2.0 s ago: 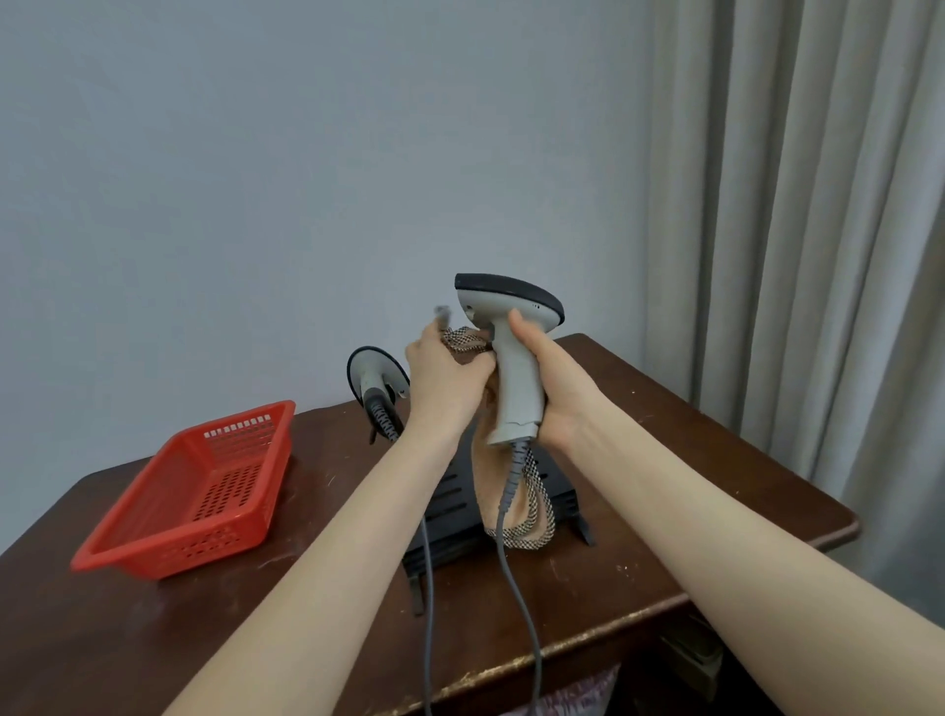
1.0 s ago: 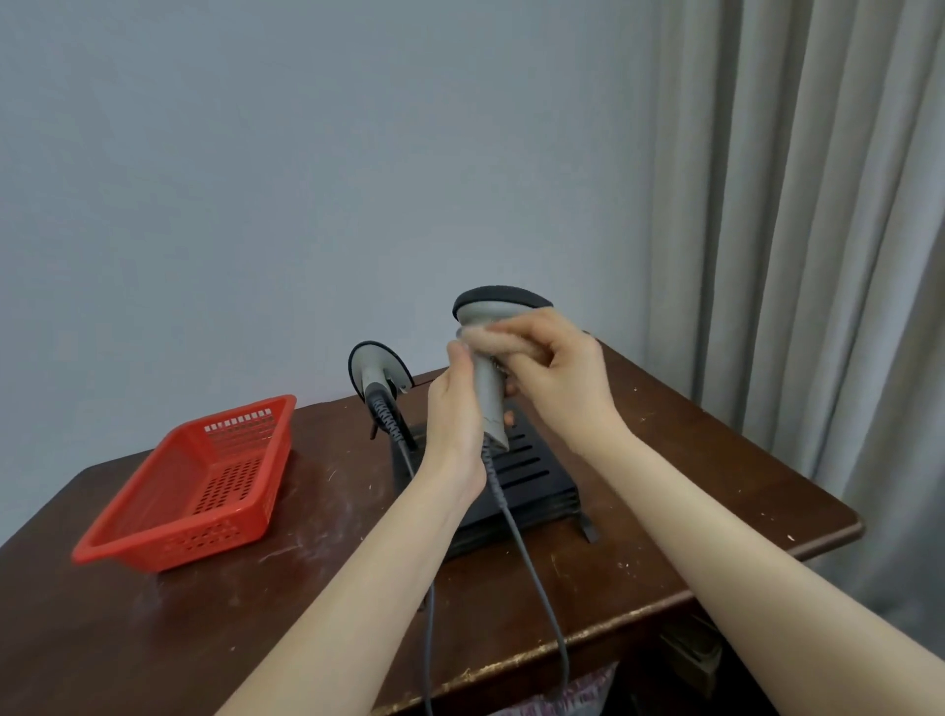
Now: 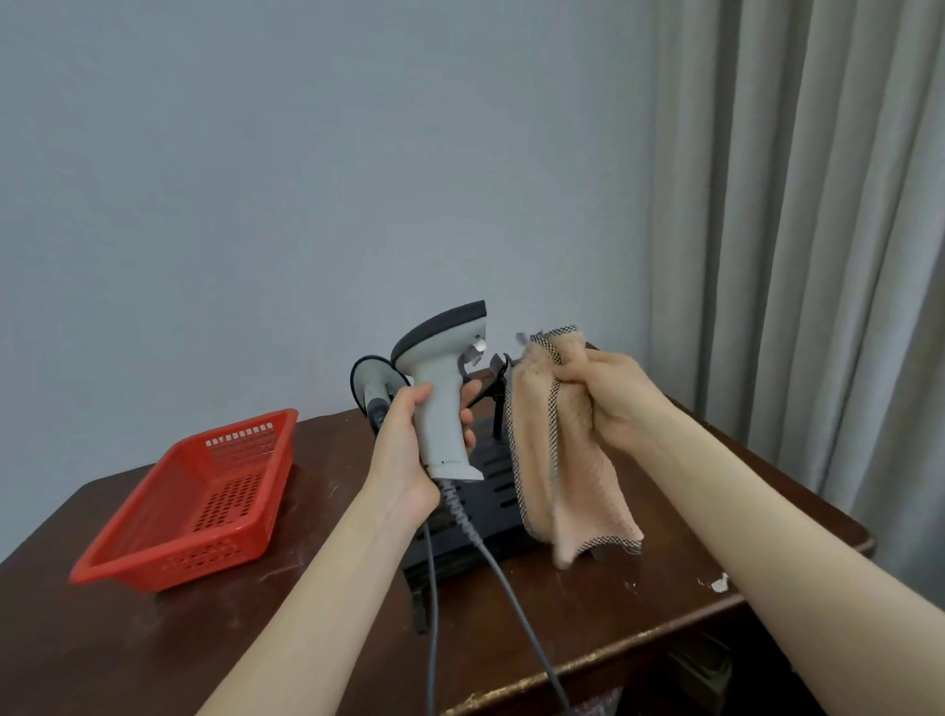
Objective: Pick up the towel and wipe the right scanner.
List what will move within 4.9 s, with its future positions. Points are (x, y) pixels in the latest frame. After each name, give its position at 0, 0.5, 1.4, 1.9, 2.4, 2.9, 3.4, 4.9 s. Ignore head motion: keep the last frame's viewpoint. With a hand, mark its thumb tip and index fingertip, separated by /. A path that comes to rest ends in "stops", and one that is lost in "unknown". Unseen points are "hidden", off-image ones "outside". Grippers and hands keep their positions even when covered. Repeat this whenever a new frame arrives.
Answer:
gray barcode scanner: (439, 378) (465, 381) (474, 390) stops
peach towel with checkered trim: (564, 450) (539, 424) (537, 418) (538, 419) (539, 415) (534, 414) (546, 383) (560, 405)
left hand: (441, 386)/(469, 383) (447, 372)/(499, 387) (458, 376)/(507, 405) (455, 377)/(504, 410) (454, 378)/(501, 405) (457, 377)/(504, 406) stops
right hand: (547, 374)/(542, 367) (533, 316)/(513, 343) (497, 317)/(507, 325) (495, 319)/(507, 325) (507, 319)/(503, 328) (504, 326)/(506, 326) (546, 294)/(535, 302) (563, 281)/(560, 285)

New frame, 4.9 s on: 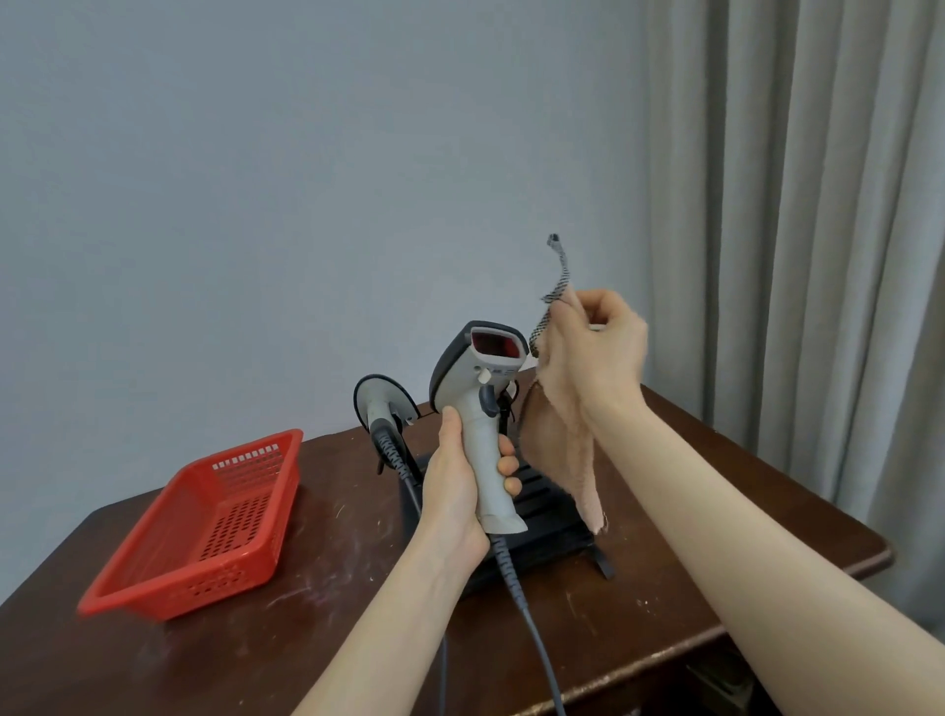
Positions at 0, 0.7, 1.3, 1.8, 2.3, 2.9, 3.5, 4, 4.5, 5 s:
gray barcode scanner: (475, 407) (457, 390) (464, 402) (468, 405) (478, 415) stops
peach towel with checkered trim: (563, 421) (541, 433) (537, 378) (547, 389) (540, 431) (552, 431) (552, 431) (550, 424) (551, 426) (545, 431)
left hand: (459, 401)/(507, 429) (444, 388)/(493, 411) (448, 396)/(498, 433) (452, 401)/(501, 431) (464, 408)/(511, 441) (459, 410)/(506, 443) (464, 412)/(513, 447) (465, 404)/(510, 431) (464, 409)/(512, 449) (462, 406)/(507, 444)
right hand: (560, 296)/(558, 301) (493, 347)/(496, 362) (567, 292)/(549, 310) (592, 361)/(548, 363) (482, 372)/(462, 416) (506, 366)/(509, 361) (514, 366)/(512, 357) (491, 350)/(500, 357) (511, 375)/(508, 363) (526, 358)/(525, 361)

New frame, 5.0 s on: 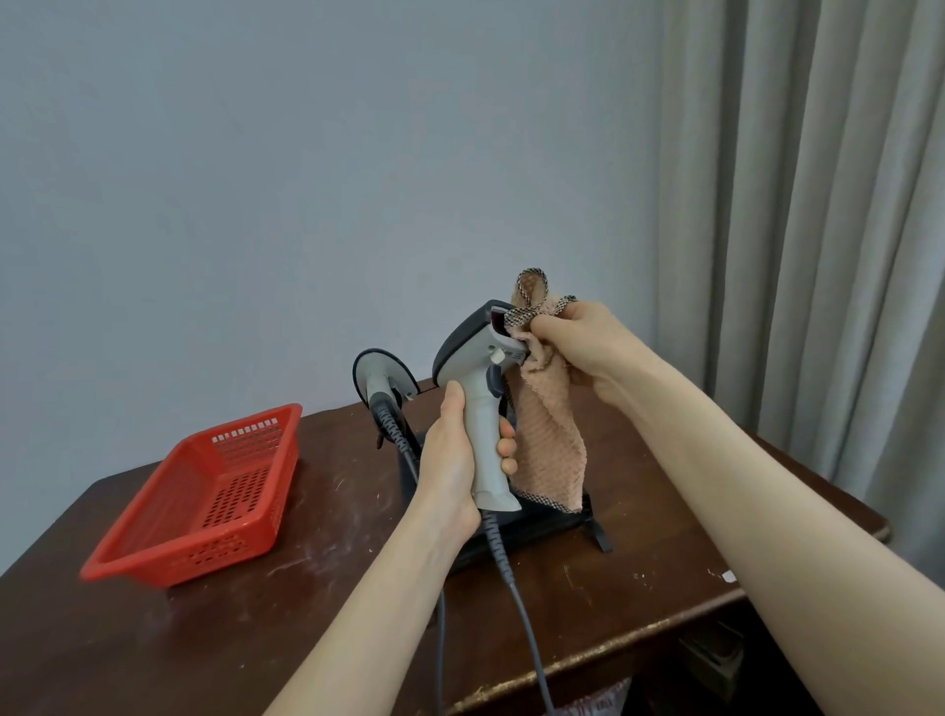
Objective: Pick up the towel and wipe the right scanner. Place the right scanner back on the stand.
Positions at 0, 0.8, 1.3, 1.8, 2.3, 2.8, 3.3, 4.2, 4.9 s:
gray barcode scanner: (478, 387) (471, 391) (482, 400) (481, 395) (484, 388) (484, 386) (485, 383) (471, 337) (488, 318)
peach towel with checkered trim: (546, 406) (586, 400) (561, 423) (561, 427) (547, 400) (552, 400) (546, 402) (632, 435) (585, 444)
left hand: (462, 379)/(508, 418) (455, 386)/(501, 404) (468, 391)/(512, 421) (465, 387)/(511, 431) (467, 378)/(512, 410) (466, 379)/(513, 415) (467, 378)/(510, 408) (462, 337)/(486, 348) (490, 332)/(501, 323)
right hand: (529, 332)/(528, 335) (582, 301)/(567, 333) (479, 329)/(495, 328) (533, 340)/(528, 338) (506, 321)/(507, 327) (511, 329)/(510, 334) (509, 314)/(519, 334) (604, 350)/(605, 352) (504, 310)/(513, 326)

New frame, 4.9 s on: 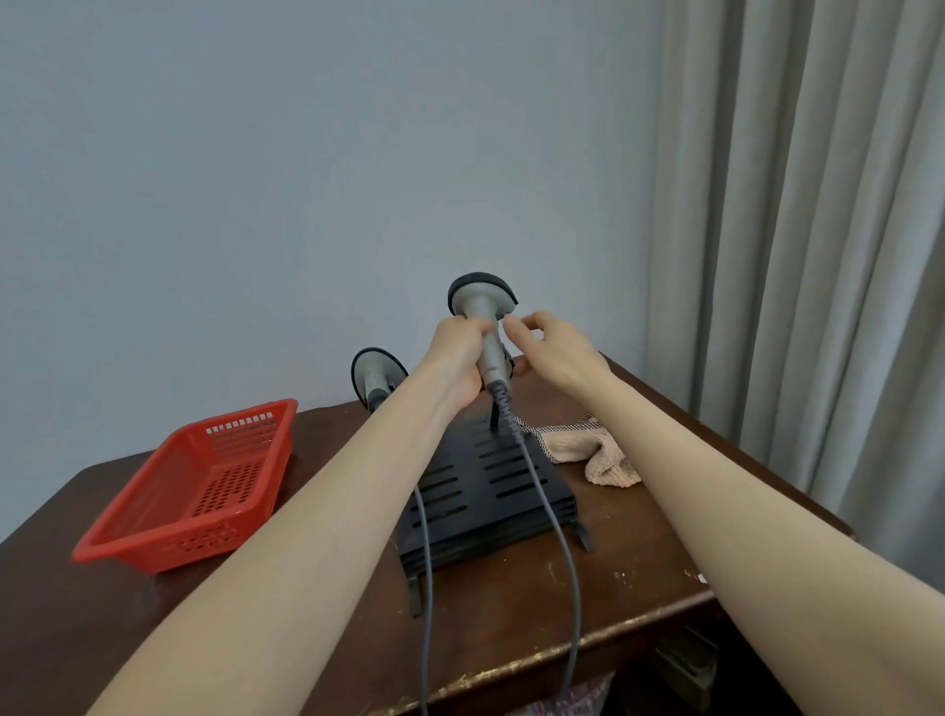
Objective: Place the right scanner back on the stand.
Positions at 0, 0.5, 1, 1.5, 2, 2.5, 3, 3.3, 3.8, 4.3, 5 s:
gray barcode scanner: (486, 322) (498, 297) (506, 312) (493, 317) (477, 327) (468, 340) (465, 350) (466, 350) (473, 349) (462, 353) (463, 354)
left hand: (487, 335)/(498, 327) (497, 316)/(505, 306) (519, 418)/(447, 375) (497, 410)/(467, 410) (497, 411)/(478, 416) (498, 409)/(480, 417) (499, 408)/(483, 419) (498, 408)/(481, 418) (501, 403)/(472, 403) (490, 404)/(472, 406) (492, 400)/(450, 385)
right hand: (502, 315)/(509, 331) (495, 317)/(506, 339) (509, 337)/(518, 350) (505, 340)/(516, 359) (493, 350)/(497, 365) (486, 361)/(495, 372) (481, 368)/(490, 379) (484, 369)/(487, 374) (482, 375)/(487, 350) (463, 378)/(478, 347) (450, 381)/(484, 343)

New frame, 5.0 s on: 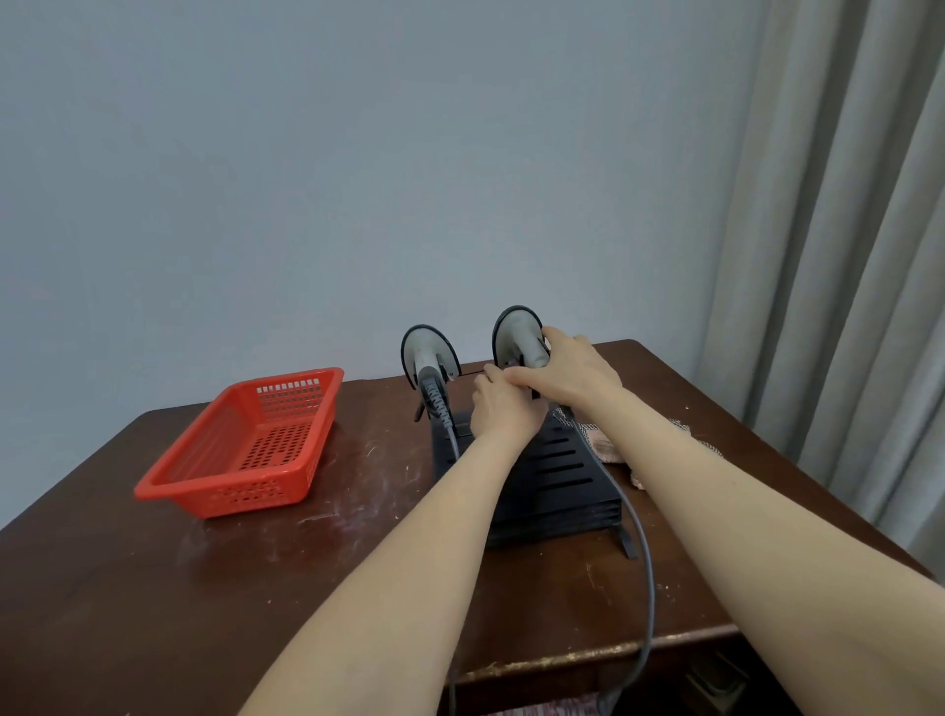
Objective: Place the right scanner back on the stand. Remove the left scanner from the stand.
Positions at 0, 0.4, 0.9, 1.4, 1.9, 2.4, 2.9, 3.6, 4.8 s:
gray barcode scanner: (524, 341) (523, 344) (513, 342) (501, 340) stops
gray barcode scanner with black handle base: (428, 363) (428, 363) (428, 363) (426, 361) (428, 360) (433, 357) (422, 332) (506, 297) (504, 297)
left hand: (540, 391)/(498, 371) (496, 373)/(494, 366) (379, 333)/(380, 298) (460, 418)/(427, 400) (442, 414)/(438, 396) (448, 415)/(444, 395) (448, 409)/(439, 399) (442, 354)/(431, 323) (521, 362)/(524, 357)
right hand: (502, 368)/(539, 332) (543, 329)/(551, 323) (458, 310)/(485, 284) (413, 341)/(447, 353) (410, 373)/(435, 361) (418, 369)/(431, 356) (413, 342)/(431, 329) (499, 321)/(515, 339) (510, 319)/(512, 337)

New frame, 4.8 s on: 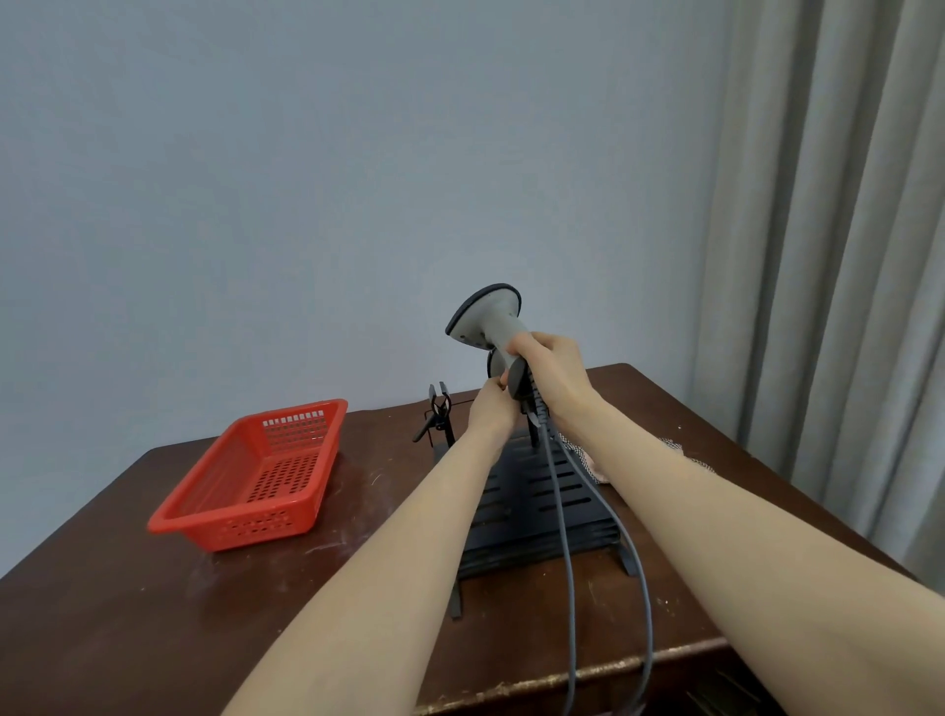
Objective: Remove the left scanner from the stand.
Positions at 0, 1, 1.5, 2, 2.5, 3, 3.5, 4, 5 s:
gray barcode scanner with black handle base: (499, 328) (496, 343) (496, 382) (492, 406) (486, 411) (484, 412) (481, 415) (463, 421) (451, 429)
left hand: (517, 388)/(520, 383) (463, 328)/(481, 357) (443, 341)/(470, 377) (408, 367)/(453, 396) (341, 410)/(381, 415) (341, 411)/(379, 414) (342, 402)/(382, 407) (295, 387)/(366, 404) (295, 380)/(378, 396)
right hand: (505, 348)/(508, 365) (533, 382)/(505, 379) (484, 379)/(479, 414) (464, 390)/(460, 427) (459, 404)/(469, 435) (456, 408)/(467, 439) (451, 410)/(462, 439) (437, 417)/(435, 447) (422, 433)/(420, 459)

